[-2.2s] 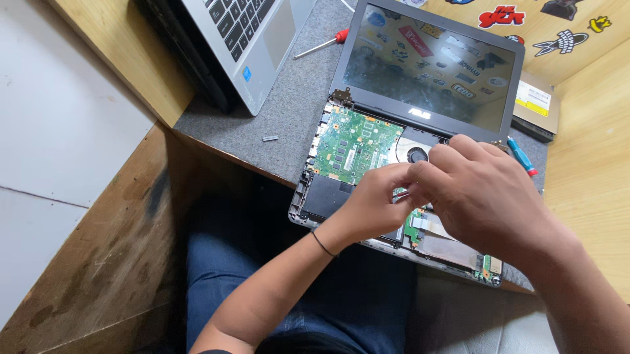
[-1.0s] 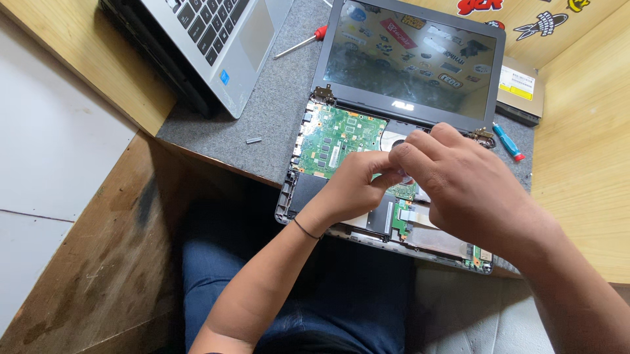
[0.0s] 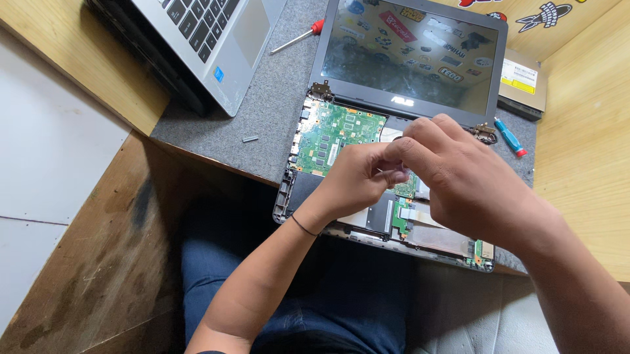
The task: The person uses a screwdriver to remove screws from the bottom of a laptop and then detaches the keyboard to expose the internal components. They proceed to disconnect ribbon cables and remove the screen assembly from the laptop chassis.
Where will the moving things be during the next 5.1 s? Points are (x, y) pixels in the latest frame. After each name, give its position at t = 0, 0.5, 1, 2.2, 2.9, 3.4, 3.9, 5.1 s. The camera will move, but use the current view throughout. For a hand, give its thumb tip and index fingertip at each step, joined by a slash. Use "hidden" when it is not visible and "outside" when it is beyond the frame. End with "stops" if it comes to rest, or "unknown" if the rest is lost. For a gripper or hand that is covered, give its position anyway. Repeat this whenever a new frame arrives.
red screwdriver with clear neck and red shaft: (402, 172) (406, 164) (403, 176) (420, 182) (420, 183) stops
left hand: (403, 177)/(398, 175) (407, 168)/(408, 169) (404, 182)/(392, 183) (374, 177)/(378, 189) (364, 185)/(374, 190) (376, 191)/(376, 189) (397, 177)/(372, 176) (367, 183)/(372, 194)
right hand: (448, 180)/(388, 159) (452, 168)/(402, 158) (438, 178)/(400, 164) (442, 170)/(434, 171) (428, 177)/(426, 173) (420, 175)/(457, 184) (422, 169)/(450, 186) (422, 165)/(453, 179)

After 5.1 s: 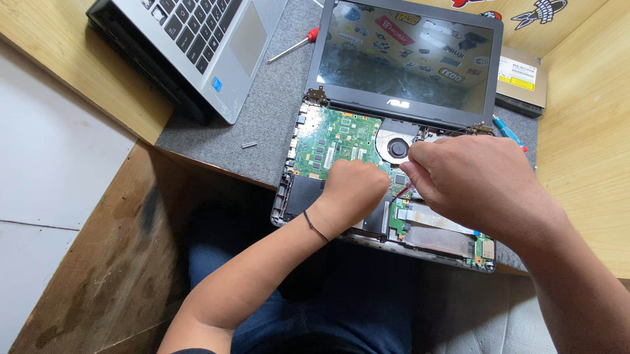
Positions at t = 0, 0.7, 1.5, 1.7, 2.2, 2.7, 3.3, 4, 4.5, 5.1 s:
red screwdriver with clear neck and red shaft: (408, 188) (408, 186) (434, 174) (418, 177) (415, 178) (411, 179) (417, 183) (421, 170) (416, 182) (415, 184)
left hand: (363, 184)/(369, 195) (267, 120)/(267, 110) (446, 189)/(431, 171) (439, 181)/(434, 178) (431, 202)/(411, 181) (428, 201)/(419, 181) (413, 178)/(422, 180) (423, 197)/(415, 177) (400, 169)/(409, 165) (399, 177)/(409, 173)
right hand: (409, 165)/(440, 179) (413, 171)/(435, 180) (452, 166)/(439, 149) (456, 176)/(423, 167) (424, 168)/(443, 171) (422, 163)/(444, 163) (464, 192)/(430, 186) (421, 177)/(427, 165) (426, 175)/(433, 172) (427, 176)/(427, 171)

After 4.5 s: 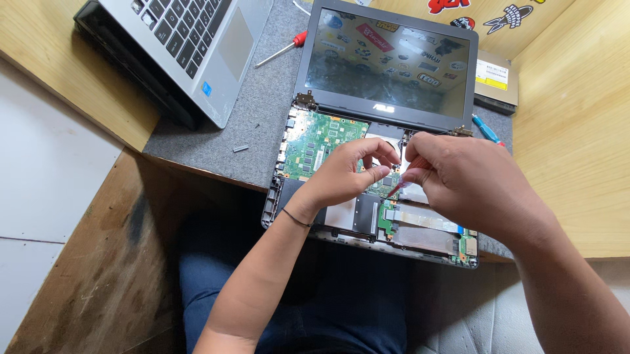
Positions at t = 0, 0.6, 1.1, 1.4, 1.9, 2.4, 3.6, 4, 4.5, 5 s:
red screwdriver with clear neck and red shaft: (405, 181) (403, 183) (403, 183) (400, 185) (401, 182) (402, 181) (504, 134) (488, 151) (473, 160) (469, 163)
left hand: (389, 169)/(397, 166) (388, 177)/(396, 173) (388, 178)/(396, 175) (399, 187)/(404, 182) (421, 201)/(405, 179) (416, 190)/(411, 180) (393, 202)/(394, 202) (443, 231)/(447, 224) (458, 224)/(462, 227) (472, 223)/(468, 233)
right hand: (414, 174)/(420, 171) (415, 175)/(414, 171) (413, 173)/(415, 171) (412, 182)/(407, 185) (436, 189)/(399, 180) (432, 185)/(402, 175) (524, 122)/(512, 125) (514, 158)/(510, 153) (495, 160)/(491, 157) (487, 163)/(484, 160)

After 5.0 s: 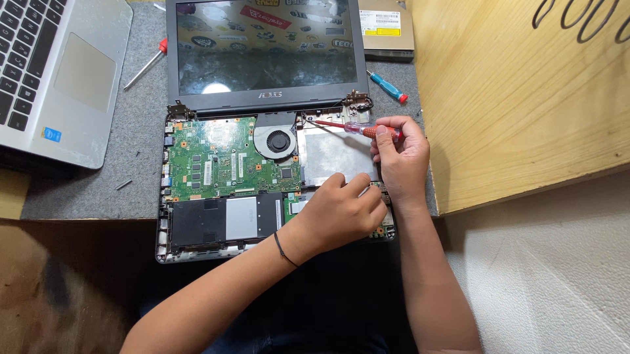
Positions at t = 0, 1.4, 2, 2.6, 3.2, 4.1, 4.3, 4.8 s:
red screwdriver with clear neck and red shaft: (360, 130) (422, 150) (424, 172) (422, 164) (391, 165) (388, 165) (387, 162) (386, 154)
left hand: (370, 196)/(367, 208) (350, 233)/(353, 233) (345, 237)/(345, 237) (340, 239)/(346, 238) (353, 248)/(348, 241) (397, 174)/(400, 169) (408, 180)/(392, 162) (397, 165)/(392, 153)
right hand: (377, 125)/(375, 122) (441, 151)/(446, 137) (436, 176)/(441, 151) (438, 165)/(443, 142) (385, 156)/(393, 144) (384, 163)/(388, 161) (380, 138)/(403, 154) (376, 141)/(388, 138)

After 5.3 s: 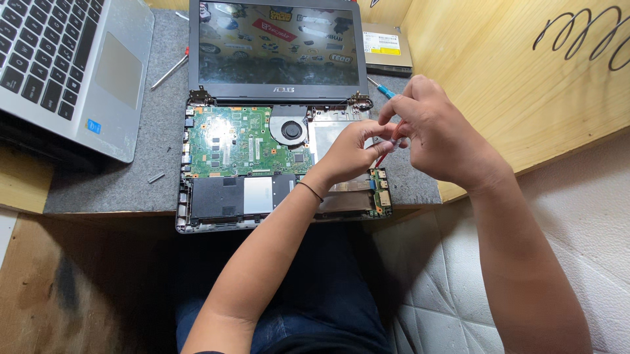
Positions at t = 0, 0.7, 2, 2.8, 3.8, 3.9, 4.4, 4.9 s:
left hand: (398, 146)/(403, 143) (401, 153)/(396, 147) (396, 150)/(395, 148) (391, 159)/(399, 152) (389, 165)/(381, 162) (370, 182)/(366, 169) (222, 252)/(240, 244) (261, 277)/(266, 273)
right hand: (395, 124)/(384, 123) (400, 137)/(396, 140) (409, 136)/(393, 140) (396, 145)/(382, 142) (373, 157)/(375, 130) (384, 141)/(411, 102) (371, 147)/(385, 117) (370, 145)/(384, 116)

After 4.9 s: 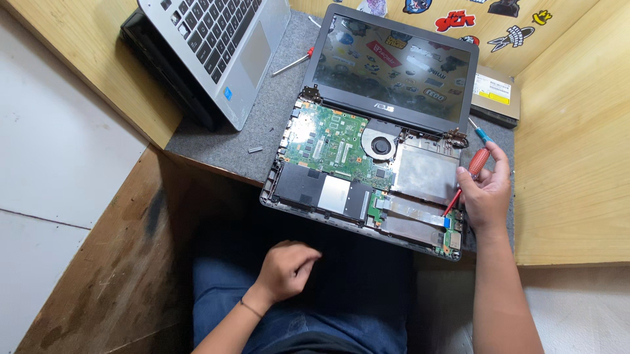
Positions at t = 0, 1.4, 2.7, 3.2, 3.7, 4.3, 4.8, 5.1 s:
red screwdriver with clear neck and red shaft: (470, 175) (486, 169) (420, 157) (418, 156) (392, 158) (387, 164) (379, 170) (378, 168)
left hand: (313, 259)/(319, 257) (289, 217)/(294, 218) (253, 147)/(250, 147) (251, 143)/(247, 145) (266, 184)/(273, 171) (319, 201)/(329, 213) (331, 217)/(336, 220) (351, 201)/(358, 201)
right hand: (461, 169)/(485, 145) (487, 163)/(514, 143) (404, 161)/(442, 140) (401, 163)/(441, 136) (398, 161)/(393, 149) (388, 167)/(392, 164) (434, 175)/(391, 172) (381, 157)/(370, 153)

